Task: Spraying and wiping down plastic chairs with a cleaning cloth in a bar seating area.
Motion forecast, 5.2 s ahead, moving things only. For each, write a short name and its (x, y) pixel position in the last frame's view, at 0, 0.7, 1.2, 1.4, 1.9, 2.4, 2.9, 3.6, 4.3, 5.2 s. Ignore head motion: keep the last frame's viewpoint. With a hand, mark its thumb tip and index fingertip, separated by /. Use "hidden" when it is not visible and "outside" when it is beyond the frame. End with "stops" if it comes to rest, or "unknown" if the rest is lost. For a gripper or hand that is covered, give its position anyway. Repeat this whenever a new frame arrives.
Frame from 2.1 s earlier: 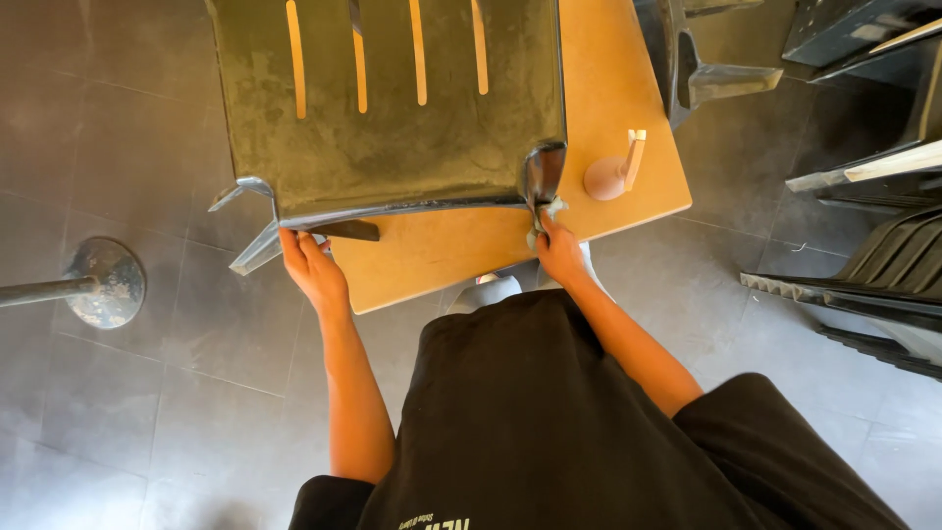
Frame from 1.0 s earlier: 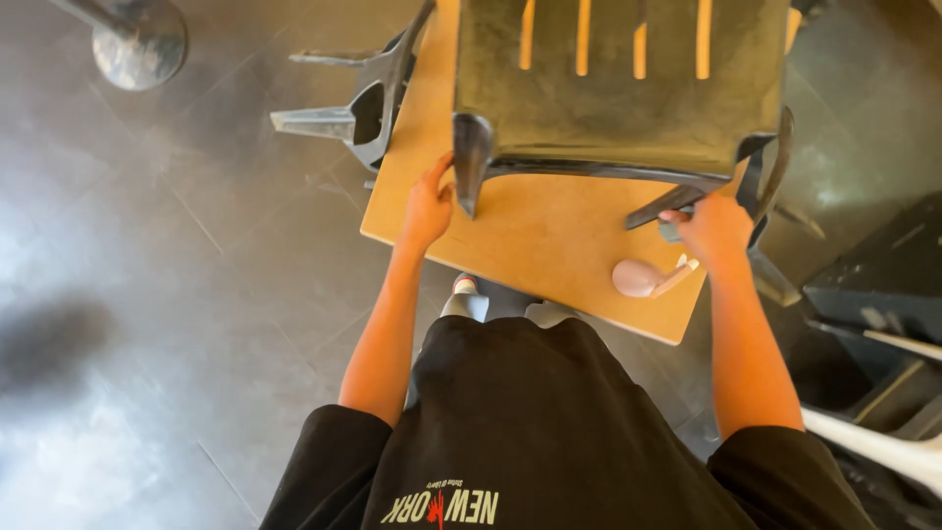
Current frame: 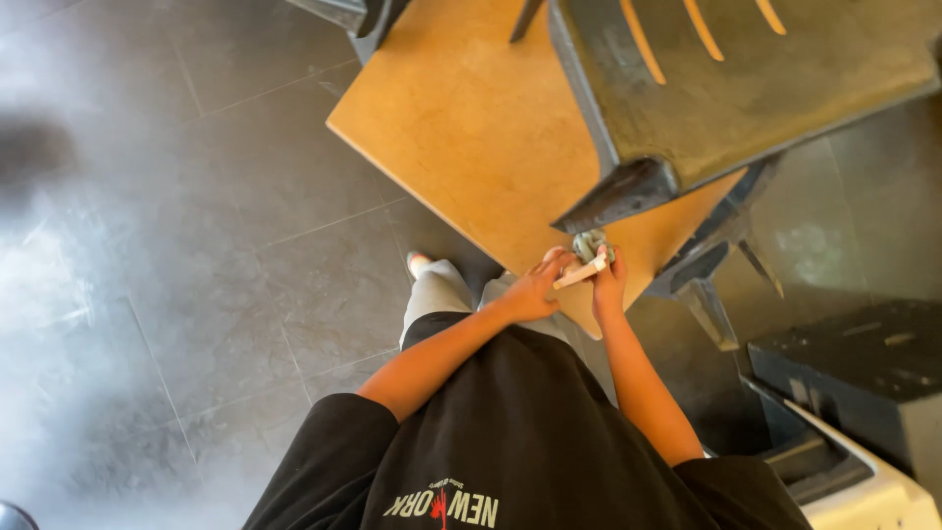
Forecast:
black plastic chair: (743, 66) (743, 66) (743, 66) (743, 66) (743, 66) (743, 66) (650, 45) (680, 9) outside outside
gray-green cleaning cloth: (592, 244) (456, 354) (356, 432) (402, 398) (491, 299) (533, 186) (532, 177) (560, 102) (658, 18) (517, 31)
pink spray bottle: (568, 268) (418, 450) outside outside (401, 346) (424, 61) outside outside stops
left hand: (554, 298)/(568, 251) (452, 429)/(430, 414) (353, 494)/(339, 478) (358, 460)/(349, 434) (458, 301)/(458, 272) (489, 150)/(497, 131) (467, 102)/(486, 81) outside outside outside
right hand: (603, 245)/(596, 250) (453, 351)/(455, 354) (368, 435)/(369, 432) (390, 400)/(390, 398) (483, 285)/(477, 281) (537, 185)/(547, 188) (530, 168)/(541, 171) (566, 79)/(584, 94) (657, 32)/(669, 41) (491, 16)/(501, 29)

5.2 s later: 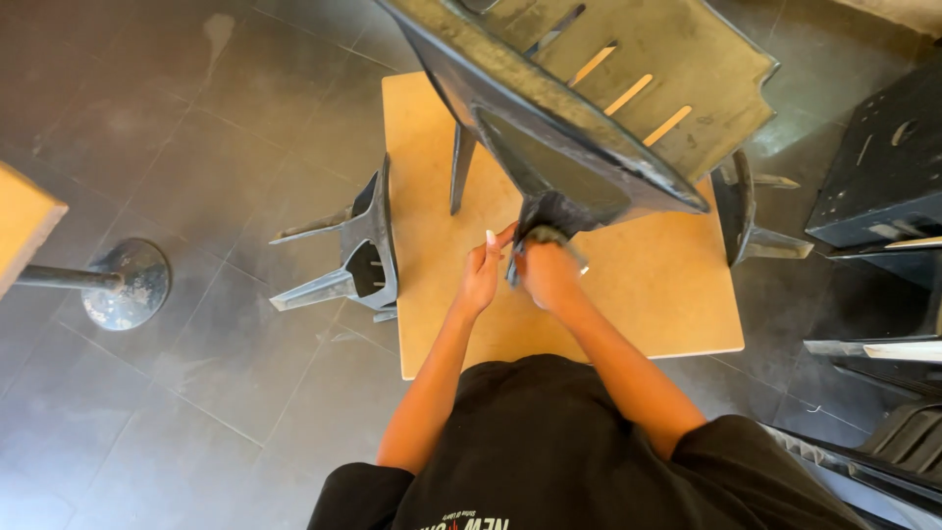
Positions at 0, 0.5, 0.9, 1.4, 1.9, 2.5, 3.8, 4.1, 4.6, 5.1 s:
black plastic chair: (589, 96) (608, 118) (615, 104) (607, 120) (514, 107) (507, 103) (477, 86) (492, 45) outside outside
gray-green cleaning cloth: (539, 243) (510, 278) (529, 257) (550, 238) (619, 157) (504, 202) (487, 291) stops
left hand: (491, 232)/(513, 223) (489, 232)/(515, 229) (474, 232)/(504, 225) (451, 110)/(465, 106) (434, 211)/(451, 201) (445, 219)/(453, 195) (436, 230)/(434, 210) (453, 253)/(454, 236) (485, 265)/(483, 273) (697, 338)/(681, 349)
right hand: (517, 251)/(526, 251) (496, 284)/(514, 279) (504, 293)/(518, 261) (550, 235)/(552, 234) (605, 156)/(610, 152) (495, 226)/(492, 218) (461, 188)/(465, 187) (490, 163)/(499, 171) (604, 157)/(624, 151) outside

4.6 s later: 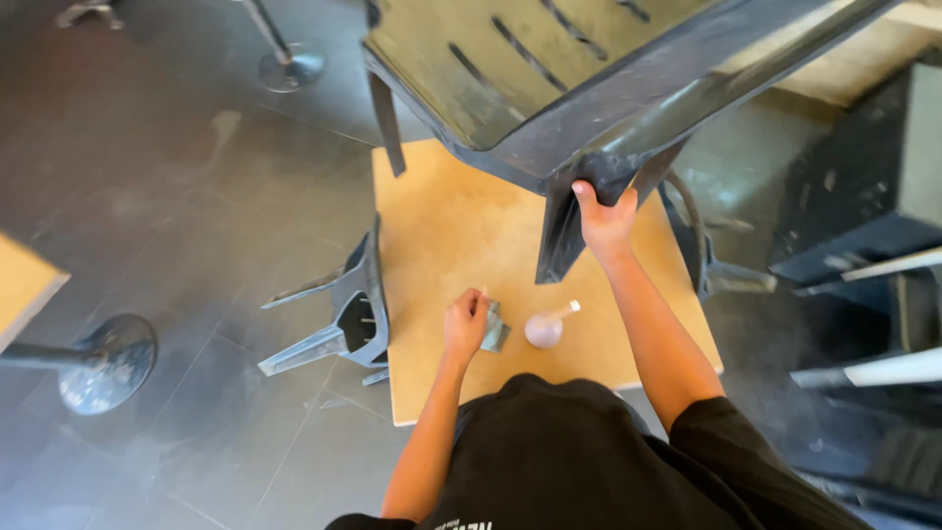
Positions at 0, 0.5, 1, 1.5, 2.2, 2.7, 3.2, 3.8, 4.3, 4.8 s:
black plastic chair: (552, 59) outside outside outside outside outside outside outside outside outside
left hand: (486, 293)/(483, 302) (684, 330)/(673, 346) (928, 318)/outside outside outside outside outside outside outside outside
right hand: (578, 185)/(593, 180) (908, 341)/outside outside outside outside outside outside outside outside outside

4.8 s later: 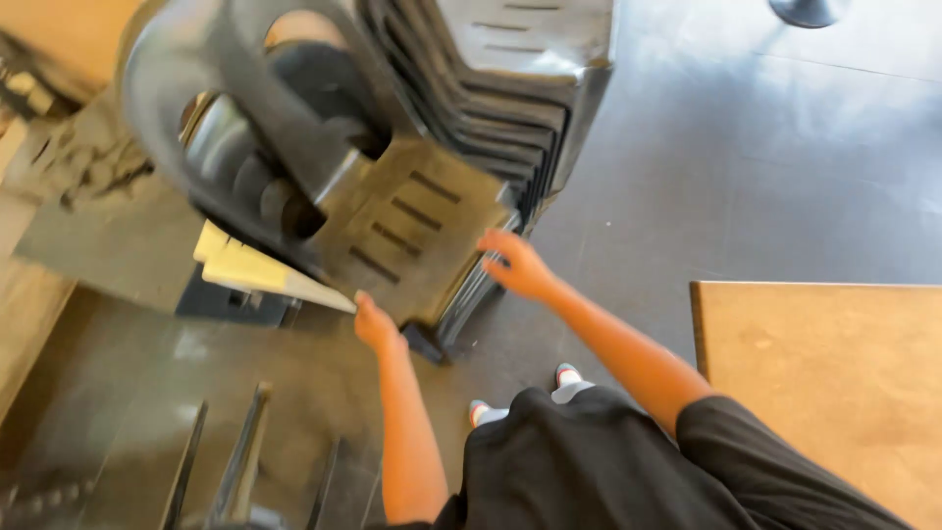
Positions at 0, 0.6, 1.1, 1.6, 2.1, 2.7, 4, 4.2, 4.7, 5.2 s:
black plastic chair: (405, 228) (413, 282) (413, 282) hidden hidden hidden hidden hidden hidden hidden
left hand: (361, 294)/(372, 298) (459, 372)/(449, 358) outside outside outside outside outside outside unknown
right hand: (485, 265)/(482, 245) (454, 382)/(438, 365) outside outside outside outside outside outside outside outside

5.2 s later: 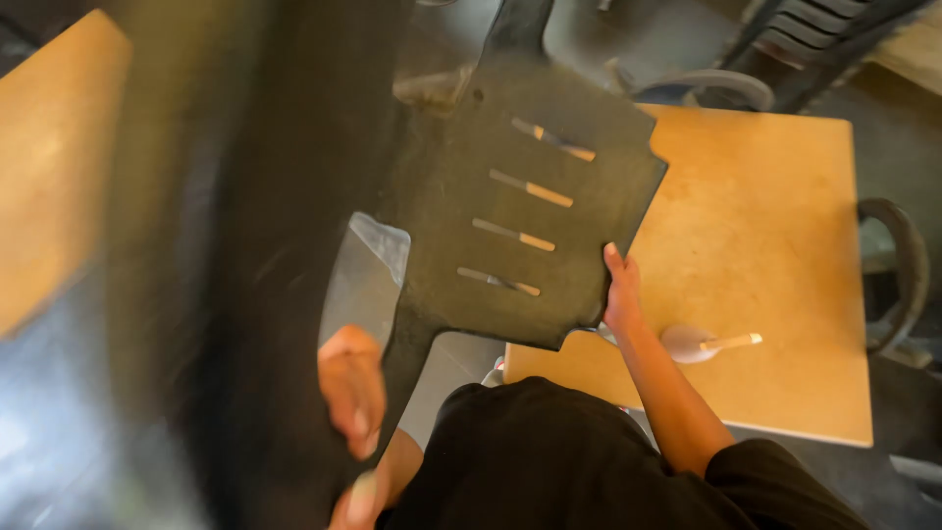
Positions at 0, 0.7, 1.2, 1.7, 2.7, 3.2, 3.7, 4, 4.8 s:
black plastic chair: (523, 206) (696, 178) (693, 136) (720, 162) (729, 169) stops
gray-green cleaning cloth: (597, 329) (597, 329) (597, 329) (597, 329) (586, 341) (593, 403) (603, 399) (587, 389) (738, 394)
pink spray bottle: (695, 343) (695, 343) (695, 343) (667, 342) (656, 368) (715, 403) (724, 404) (722, 404) (814, 424)
left hand: (414, 410)/(401, 356) (479, 184)/(469, 147) (621, 161)/(591, 143) (629, 264)/(624, 222) (610, 380)/(596, 372) (580, 386)/(581, 407) (607, 365)/(601, 386) (599, 352)/(587, 373) (767, 375)/(740, 324)
right hand: (610, 247)/(596, 241) (827, 221)/(810, 216) (813, 231)/(820, 208) (643, 347)/(720, 341) (674, 360)/(698, 340) (801, 389)/(761, 393) (799, 395)/(753, 370) (788, 398)/(748, 384) (851, 400)/(820, 395)

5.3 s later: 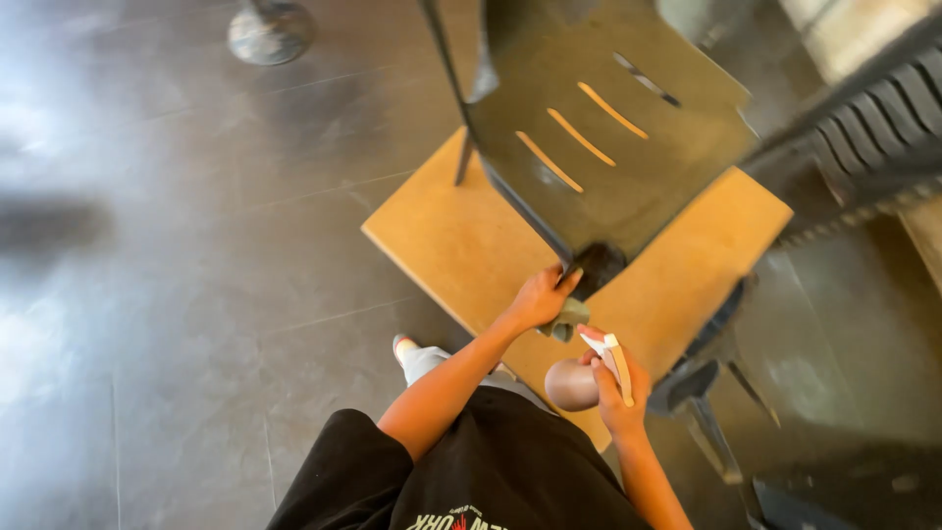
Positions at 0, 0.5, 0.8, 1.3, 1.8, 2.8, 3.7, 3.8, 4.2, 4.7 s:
black plastic chair: (601, 125) (650, 198) stops
gray-green cleaning cloth: (567, 318) (500, 377) (454, 480) (472, 499) (538, 448) (545, 424) (465, 368) (470, 368) (542, 314) (569, 126)
pink spray bottle: (583, 378) (530, 414) (503, 506) outside (663, 496) (647, 421) (561, 345) stops
left hand: (579, 273)/(571, 276) (498, 337)/(498, 327) (435, 450)/(446, 445) (451, 467)/(463, 465) (522, 415)/(533, 418) (524, 395)/(534, 398) (460, 333)/(467, 345) (465, 331)/(473, 341) (537, 331)/(550, 314) (482, 147)/(488, 136)
right hand: (598, 363)/(587, 332) (529, 406)/(507, 383) (498, 506)/(467, 490) outside (692, 486)/(687, 467) (647, 404)/(635, 396) (548, 385)/(547, 385) (529, 390)/(520, 392) (556, 339)/(547, 307) (534, 204)/(545, 147)

